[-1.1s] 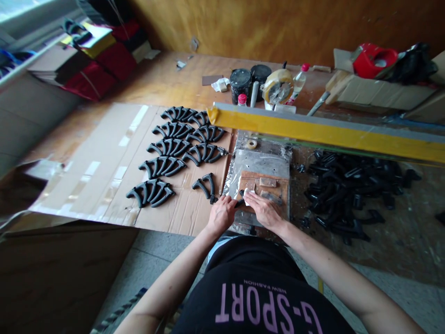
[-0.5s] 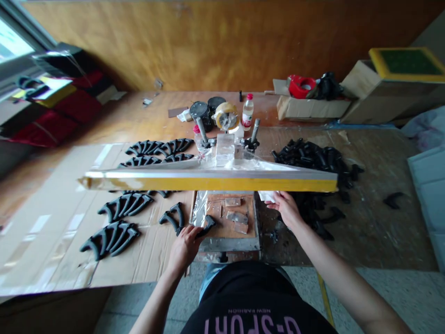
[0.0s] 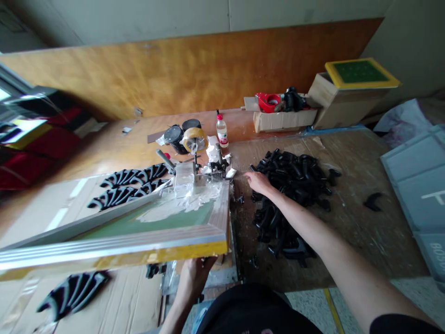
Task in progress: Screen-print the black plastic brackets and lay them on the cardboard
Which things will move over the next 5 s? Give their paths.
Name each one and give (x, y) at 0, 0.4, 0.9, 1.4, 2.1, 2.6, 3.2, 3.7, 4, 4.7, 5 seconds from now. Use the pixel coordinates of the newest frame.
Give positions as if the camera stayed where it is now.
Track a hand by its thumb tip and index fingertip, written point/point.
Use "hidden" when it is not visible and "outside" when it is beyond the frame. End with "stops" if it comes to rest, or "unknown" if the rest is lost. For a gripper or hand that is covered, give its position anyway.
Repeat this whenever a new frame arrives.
hinged printing screen frame: (163, 218) (163, 218) (163, 218) (171, 256) (190, 247) (191, 249) (186, 201) (187, 190) (187, 190) (189, 248) (200, 240)
ink-covered squeegee: (184, 178) (184, 178) (184, 178) (184, 178) (196, 260) (190, 227) (190, 169) (190, 169) (190, 169) (190, 169) (197, 213)
black plastic bracket: (207, 261) (235, 234) hidden hidden hidden hidden hidden hidden hidden hidden hidden
black plastic bracket: hidden (280, 180) (195, 245) hidden hidden hidden (196, 243) (119, 277) (108, 284) (58, 314) (58, 314)
left hand: (213, 255)/(214, 252) (238, 240)/(240, 229) (137, 234)/(141, 223) (109, 251)/(136, 245) (161, 253)/(167, 240) (154, 256)/(160, 240) (102, 226)/(130, 218) (137, 268)/(145, 277) unknown
right hand: (251, 181)/(244, 177) (281, 180)/(279, 180) (204, 245)/(197, 244) (227, 217)/(222, 217) (201, 257)/(196, 263) (181, 241)/(173, 232) (211, 233)/(218, 232) (234, 233)/(234, 227) (239, 231)/(239, 222) unknown

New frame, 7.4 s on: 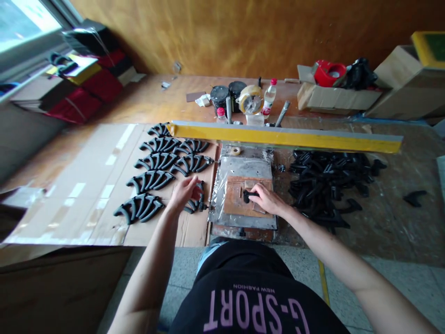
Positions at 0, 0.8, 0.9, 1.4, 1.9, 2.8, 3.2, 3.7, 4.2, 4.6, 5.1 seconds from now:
hinged printing screen frame: (271, 138) (249, 191) (248, 191) (248, 192) (256, 185) (265, 137) stops
ink-covered squeegee: (255, 121) (250, 164) (250, 174) (248, 194) (259, 123) stops
black plastic bracket: (185, 201) (185, 201) (185, 201) (185, 201) (185, 201) (185, 201) (186, 197) (187, 184) stops
black plastic bracket: (181, 207) (178, 209) (178, 209) (178, 209) (178, 209) (178, 209) (179, 201) (179, 187) stops
black plastic bracket: (250, 195) hidden hidden hidden hidden (173, 221) (170, 208) (168, 194) (173, 192) stops
black plastic bracket: (201, 193) (201, 193) (201, 193) (201, 193) (201, 193) (201, 193) (202, 185) (204, 179) stops
black plastic bracket: (194, 195) (194, 195) (194, 195) (194, 195) (194, 195) (194, 195) (194, 190) (195, 181) stops
black plastic bracket: hidden hidden hidden hidden hidden hidden hidden hidden hidden (323, 186) (250, 196)
right hand: (253, 194)/(253, 192) (254, 169)/(255, 160) (250, 178)/(249, 175) (255, 196)/(250, 197) (278, 139)/(281, 131) (194, 212)/(198, 207) (193, 198)/(201, 195) (199, 196)/(198, 189) (310, 191)/(306, 189) (317, 188)/(326, 183) (257, 196)/(247, 192)

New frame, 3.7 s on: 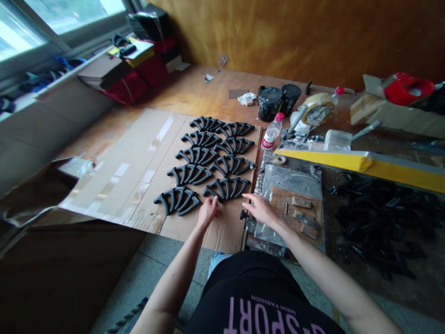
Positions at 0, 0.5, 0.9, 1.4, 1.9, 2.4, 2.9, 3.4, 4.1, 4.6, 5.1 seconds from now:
hinged printing screen frame: (362, 165) (362, 165) (362, 165) (362, 165) (344, 227) (305, 212) (305, 213) (370, 202) (373, 158) (373, 158) (322, 217)
ink-covered squeegee: (338, 140) (338, 140) (338, 140) (338, 140) (338, 140) (314, 214) (329, 233) (363, 166) stops
black plastic bracket: hidden hidden (407, 229) (326, 225) hidden hidden hidden (345, 230) (249, 223) (237, 220) (237, 220)
left hand: (217, 197)/(217, 204) (224, 205)/(221, 209) (247, 212)/(242, 215) (280, 184)/(272, 178) (283, 203)/(280, 199) (268, 213)/(263, 202) (271, 213)/(263, 202) (297, 172)/(297, 173) (254, 219)/(254, 230) unknown
right hand: (245, 203)/(243, 195) (381, 229)/(371, 223) (385, 225)/(396, 221) (312, 218)/(300, 211) unknown

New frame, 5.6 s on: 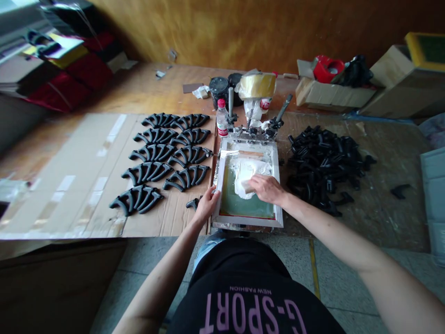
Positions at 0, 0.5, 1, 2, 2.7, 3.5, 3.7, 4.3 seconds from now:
hinged printing screen frame: (248, 183) (248, 183) (268, 154) (265, 124) (251, 183) (247, 182) (248, 182) (273, 140)
ink-covered squeegee: (249, 186) (254, 188) (256, 126) (256, 126) (256, 126) (253, 182) (252, 189) (258, 120)
black plastic bracket: hidden hidden (252, 183) (185, 209) stops
black plastic bracket: hidden hidden hidden (292, 179) hidden hidden hidden (177, 214)
left hand: (220, 192)/(218, 188) (219, 191)/(219, 188) (196, 137)/(215, 141) (194, 209)/(189, 224) (211, 181)/(218, 180) (219, 193)/(217, 186) (219, 192)/(216, 185) (193, 131)/(212, 134)
right hand: (256, 185)/(252, 187) (251, 188)/(247, 186) (281, 157)/(282, 162) (290, 185)/(286, 172) (283, 171)/(279, 169) (256, 187)/(253, 189) (252, 190)/(248, 189) (273, 165)/(275, 169)

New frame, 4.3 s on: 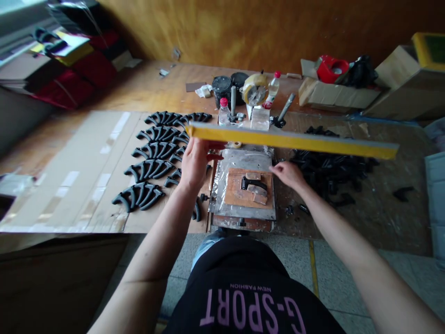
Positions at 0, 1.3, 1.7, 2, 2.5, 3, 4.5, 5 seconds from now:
hinged printing screen frame: (275, 139) (278, 122) (256, 182) (249, 183) (249, 182) (249, 182) (279, 127) (279, 127)
ink-covered squeegee: (260, 119) (260, 119) (260, 119) (254, 155) (250, 174) (248, 184) (257, 120) (257, 120)
black plastic bracket: hidden (247, 182) hidden hidden hidden hidden (230, 189) (231, 193)
left hand: (196, 129)/(214, 132) (197, 148)/(203, 148) (212, 168)/(220, 168) (223, 189)/(218, 179) (222, 188)/(219, 180) (222, 189)/(218, 181) (238, 189)/(236, 191) unknown
right hand: (275, 165)/(277, 168) (254, 184)/(248, 182) unknown

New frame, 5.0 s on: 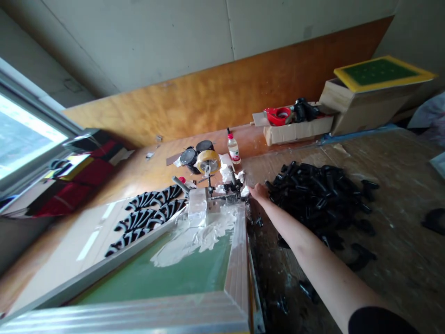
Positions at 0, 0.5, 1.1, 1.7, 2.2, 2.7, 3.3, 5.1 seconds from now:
hinged printing screen frame: (174, 260) (174, 260) (174, 260) (174, 260) (174, 260) (174, 260) (174, 260) (217, 274)
ink-covered squeegee: (197, 206) (197, 206) (197, 206) (197, 206) (197, 206) (197, 206) (197, 206) (205, 262)
small white wiping cloth: (245, 191) (253, 197) (189, 298) (191, 305) (200, 316) (264, 205) hidden hidden
black plastic bracket: (192, 303) (196, 307) (196, 307) (192, 322) (196, 306) (197, 304) (215, 305) hidden
right hand: (250, 188)/(253, 190) (256, 196)/(256, 193) (193, 304)/(187, 299) (199, 315)/(189, 306) (202, 333)/outside (254, 208)/(254, 203) (278, 207)/(282, 199) (211, 264)/(210, 263)

